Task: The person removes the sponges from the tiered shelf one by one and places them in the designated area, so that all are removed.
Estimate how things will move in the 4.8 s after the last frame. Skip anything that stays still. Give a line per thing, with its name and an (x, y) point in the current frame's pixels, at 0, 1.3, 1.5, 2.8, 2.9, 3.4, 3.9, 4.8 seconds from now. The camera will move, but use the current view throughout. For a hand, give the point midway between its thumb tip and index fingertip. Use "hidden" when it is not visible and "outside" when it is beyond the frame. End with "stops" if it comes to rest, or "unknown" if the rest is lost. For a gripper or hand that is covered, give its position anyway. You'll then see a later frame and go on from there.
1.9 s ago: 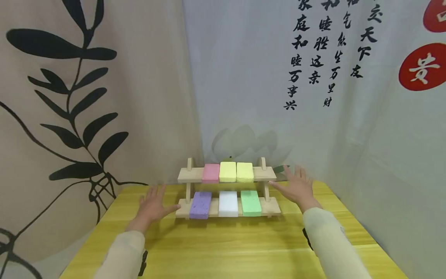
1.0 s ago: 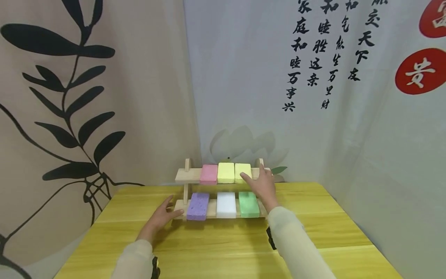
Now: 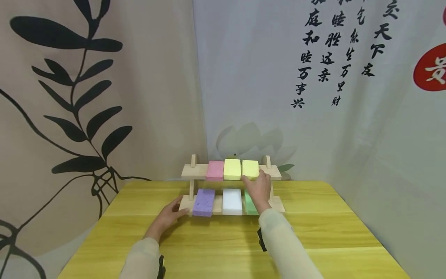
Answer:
yellow sponge: (250, 169) (290, 159) (296, 164) (291, 198) stops
right hand: (247, 173) (288, 164) (294, 169) (291, 202) (291, 203) (293, 198) (291, 183) (252, 165)

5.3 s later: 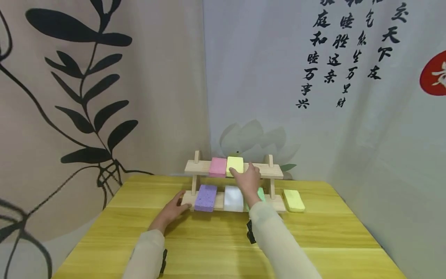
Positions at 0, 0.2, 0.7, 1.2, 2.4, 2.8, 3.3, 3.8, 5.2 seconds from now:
yellow sponge: (235, 166) (235, 165) (234, 165) (239, 165) (278, 152) (315, 160) (319, 185) (315, 198) (314, 203)
right hand: (237, 165) (233, 166) (229, 168) (235, 169) (275, 157) (310, 164) (316, 189) (313, 200) (306, 184)

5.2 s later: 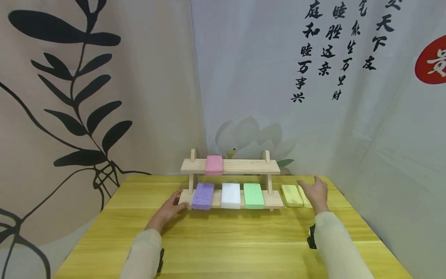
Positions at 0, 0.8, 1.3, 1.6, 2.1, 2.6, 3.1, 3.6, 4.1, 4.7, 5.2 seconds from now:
pink sponge: (214, 165) (214, 165) (214, 165) (214, 165) (214, 165) (214, 164) (214, 164) (219, 164) (234, 161) (258, 153) (281, 151)
right hand: (302, 178) (278, 162) (252, 159) (235, 161) (217, 165) (210, 168) (210, 168) (217, 168) (234, 165) (256, 157) (279, 155)

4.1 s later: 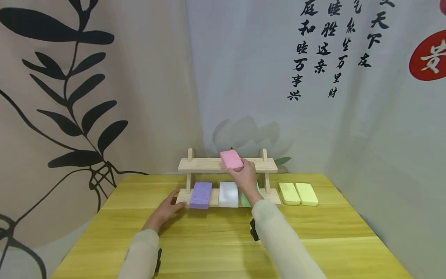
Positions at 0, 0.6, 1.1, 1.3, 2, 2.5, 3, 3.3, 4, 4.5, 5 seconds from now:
pink sponge: (231, 160) (255, 151) (278, 149) (293, 149) (325, 168) (330, 187) (327, 191) (327, 193) (323, 195) (326, 197) (326, 197)
right hand: (231, 164) (254, 155) (276, 153) (290, 154) (322, 172) (328, 190) (326, 194) (327, 196) (325, 188) (310, 183) (288, 180)

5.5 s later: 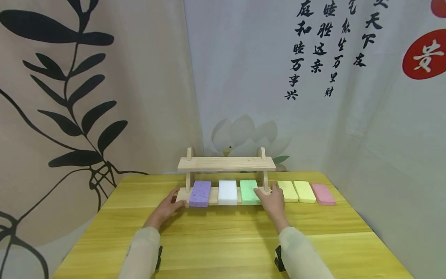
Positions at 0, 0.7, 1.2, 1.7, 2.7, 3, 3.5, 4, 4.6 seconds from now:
green sponge: (249, 192) (249, 191) (249, 191) (250, 191) (270, 194) (287, 194) (297, 204) (297, 208) (295, 211)
right hand: (259, 186) (246, 194) (246, 196) (248, 196) (269, 199) (286, 200) (296, 209) (296, 214) (294, 215)

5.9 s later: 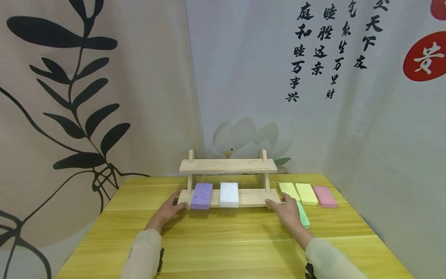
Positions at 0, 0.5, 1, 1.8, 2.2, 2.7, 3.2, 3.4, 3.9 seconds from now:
right hand: (271, 197) (252, 192) (240, 192) (224, 196) (222, 197) (223, 198) (224, 197) (227, 196) (233, 197)

